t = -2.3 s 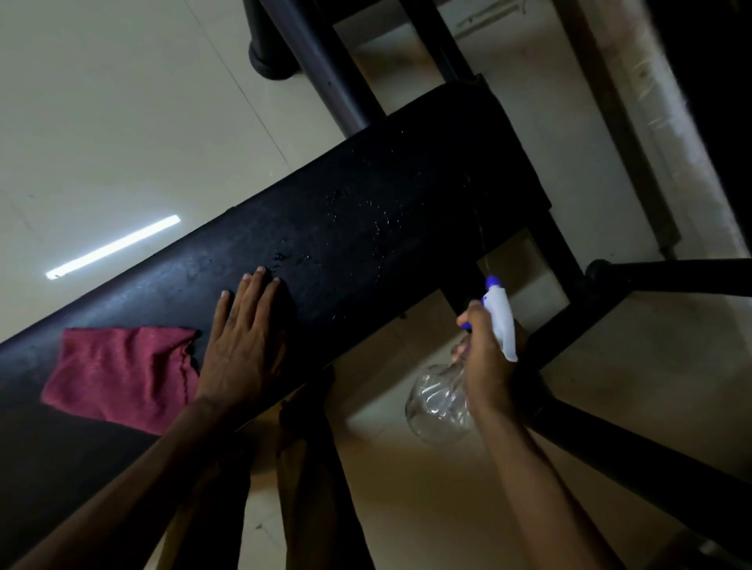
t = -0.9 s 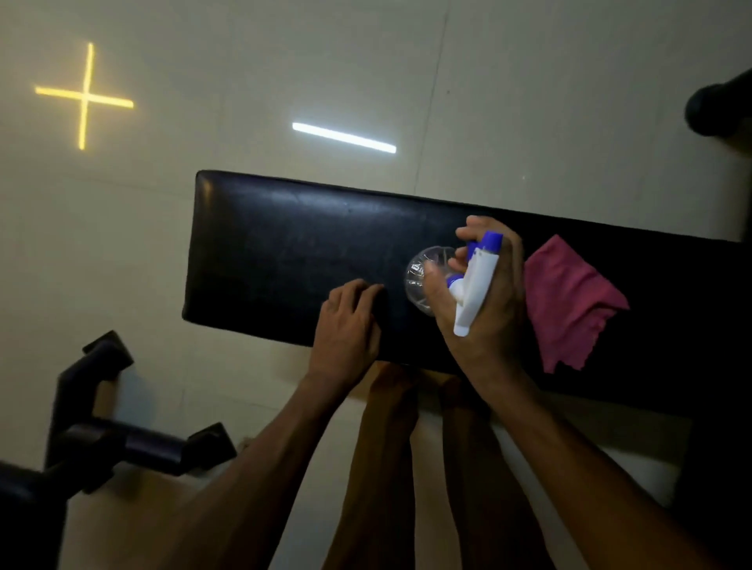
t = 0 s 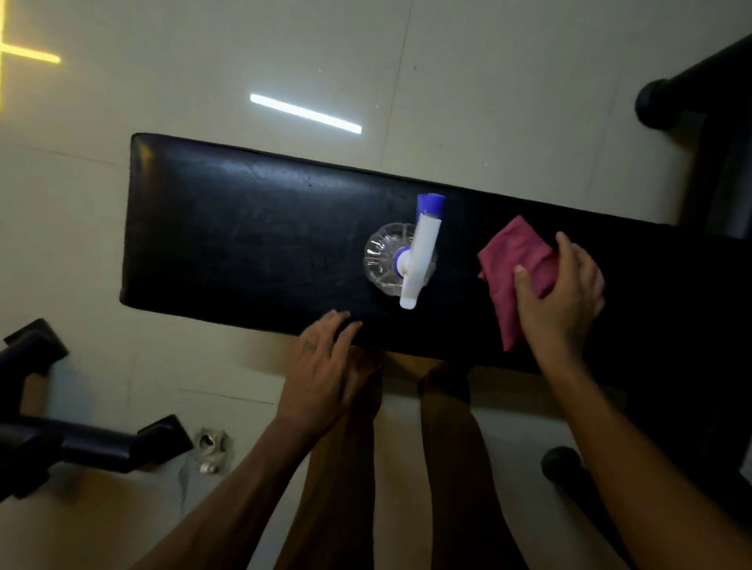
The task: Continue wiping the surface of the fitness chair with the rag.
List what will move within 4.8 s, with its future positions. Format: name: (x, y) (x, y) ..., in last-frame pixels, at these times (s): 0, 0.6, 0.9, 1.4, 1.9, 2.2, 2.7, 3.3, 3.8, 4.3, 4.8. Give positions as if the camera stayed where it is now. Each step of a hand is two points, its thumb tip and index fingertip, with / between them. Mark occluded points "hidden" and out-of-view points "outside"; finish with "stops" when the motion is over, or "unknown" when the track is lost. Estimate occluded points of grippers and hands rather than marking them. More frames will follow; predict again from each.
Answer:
pink rag: (519, 273) (598, 303) (612, 306) (638, 268) (678, 249) (669, 245) (738, 265) outside outside outside outside
left hand: (351, 363)/(352, 321) (509, 270)/(516, 236) (512, 265)/(520, 223) (518, 264)/(518, 221) (514, 265)/(520, 222) (518, 266)/(521, 222) (657, 309)/(653, 262) (723, 309)/(725, 268) (712, 309)/(727, 268) (710, 316)/(723, 273) (716, 313)/(727, 271)
right hand: (520, 266)/(559, 237) (550, 305)/(590, 267) (559, 315)/(577, 278) (591, 281)/(594, 245) (645, 246)/(645, 216) (624, 240)/(637, 210) (687, 269)/(699, 234) outside outside (745, 360)/outside outside

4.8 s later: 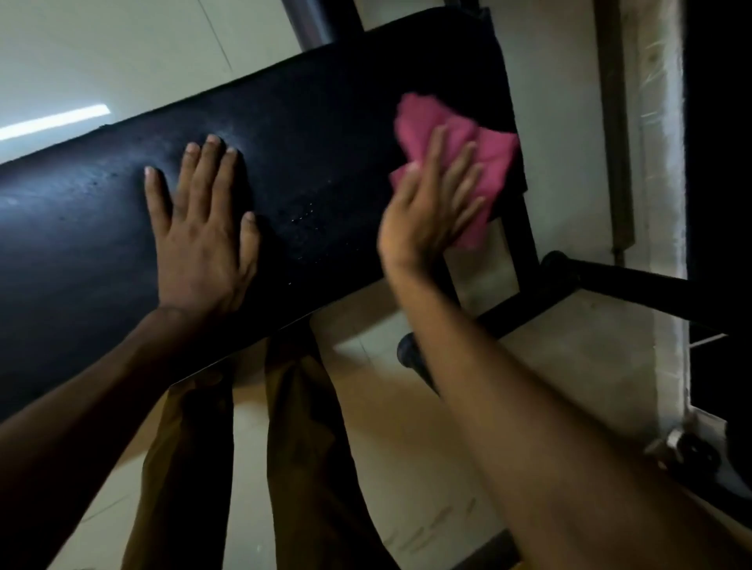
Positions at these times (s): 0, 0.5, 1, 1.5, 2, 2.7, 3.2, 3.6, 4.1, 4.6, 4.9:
pink rag: (454, 162) (453, 168) (460, 191) (362, 170) (434, 91) (298, 188) (287, 203) (271, 289) (256, 266) (158, 236) (211, 169)
left hand: (250, 210)/(224, 147) (232, 210)/(219, 148) (173, 242)/(151, 175) (174, 242)/(150, 174) (177, 240)/(148, 173) (178, 241)/(150, 174) (336, 203)/(306, 140) (321, 308)/(300, 249) (316, 268)/(290, 205) (191, 219)/(144, 159) (252, 135)/(210, 73)
right hand: (420, 166)/(451, 133) (425, 179)/(457, 151) (438, 197)/(470, 180) (316, 181)/(338, 135) (416, 100)/(432, 51) (266, 232)/(268, 177) (408, 157)/(417, 111) (410, 159)/(422, 111) (405, 161)/(417, 112) (323, 133)/(313, 78) (320, 137)/(309, 79)

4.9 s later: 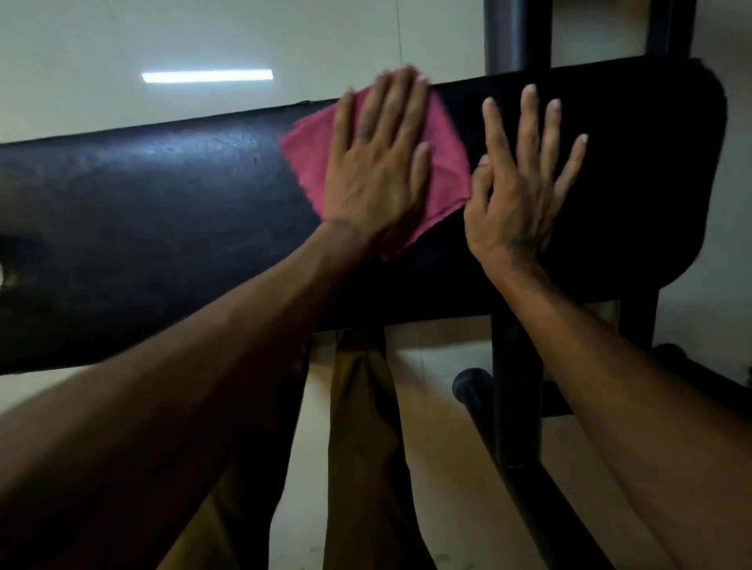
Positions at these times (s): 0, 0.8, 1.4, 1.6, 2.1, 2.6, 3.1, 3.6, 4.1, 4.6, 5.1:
pink rag: (376, 162) (254, 176) (151, 202) (180, 212) (245, 301) (108, 329) (117, 231) (112, 214) (117, 195) (142, 252) (146, 266)
left hand: (427, 142)/(411, 76) (286, 151)/(263, 94) (178, 179)/(139, 124) (203, 201)/(183, 145) (284, 311)/(263, 257) (166, 338)/(107, 283) (164, 215)/(98, 162) (148, 195)/(75, 147) (160, 182)/(101, 124) (189, 253)/(128, 199) (180, 267)/(136, 215)
right hand: (486, 158)/(499, 100) (356, 202)/(366, 143) (336, 202)/(340, 146) (299, 216)/(303, 163) (315, 227)/(311, 175) (311, 220)/(307, 168) stops

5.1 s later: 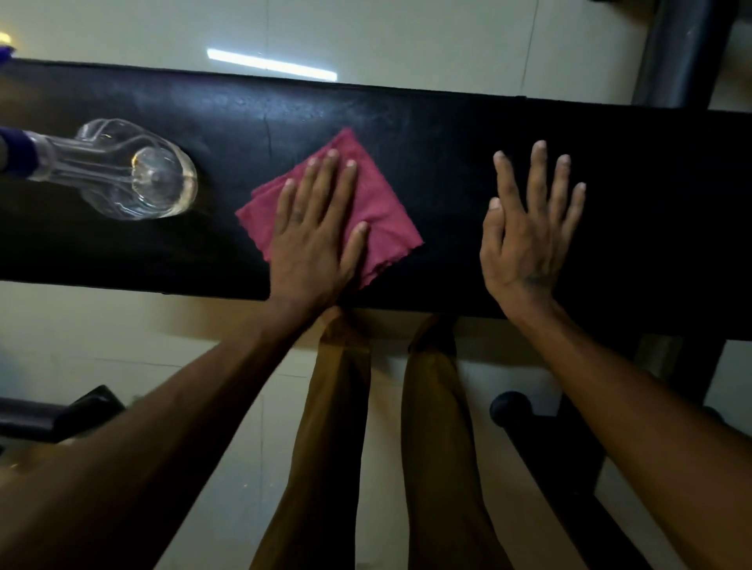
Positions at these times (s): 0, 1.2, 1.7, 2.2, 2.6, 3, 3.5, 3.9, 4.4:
pink rag: (331, 214) (314, 229) (322, 229) (331, 230) (207, 280) (116, 268) (79, 214) (271, 238) (278, 195)
left hand: (361, 222)/(340, 164) (121, 267)/(121, 246) unknown
right hand: (499, 200)/(510, 154) (284, 288)/(274, 215) unknown

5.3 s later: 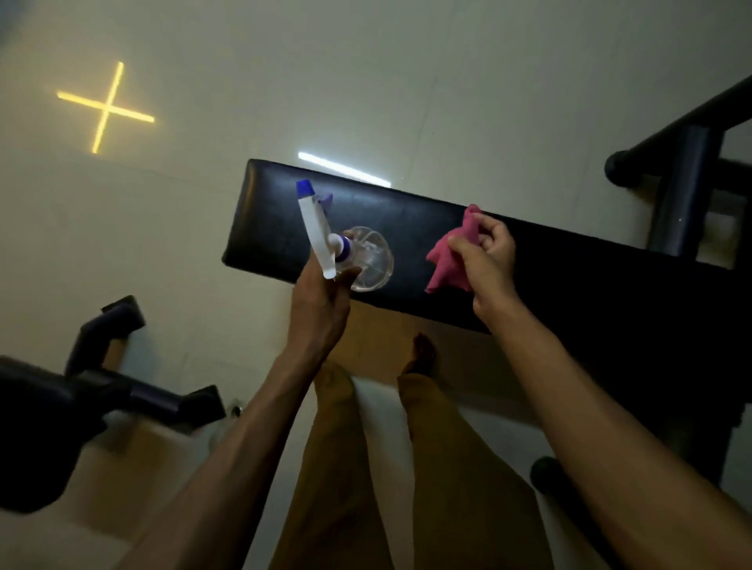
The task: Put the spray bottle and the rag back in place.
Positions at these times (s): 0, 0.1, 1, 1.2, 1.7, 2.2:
clear spray bottle with white and blue trigger: (350, 251) (313, 276) outside outside outside outside
pink rag: (454, 253) (431, 249) outside outside outside (14, 414)
left hand: (353, 269)/(345, 254) (313, 296)/(307, 281) outside outside outside outside
right hand: (451, 241)/(470, 221) (421, 241)/(433, 213) outside outside outside (13, 412)/outside

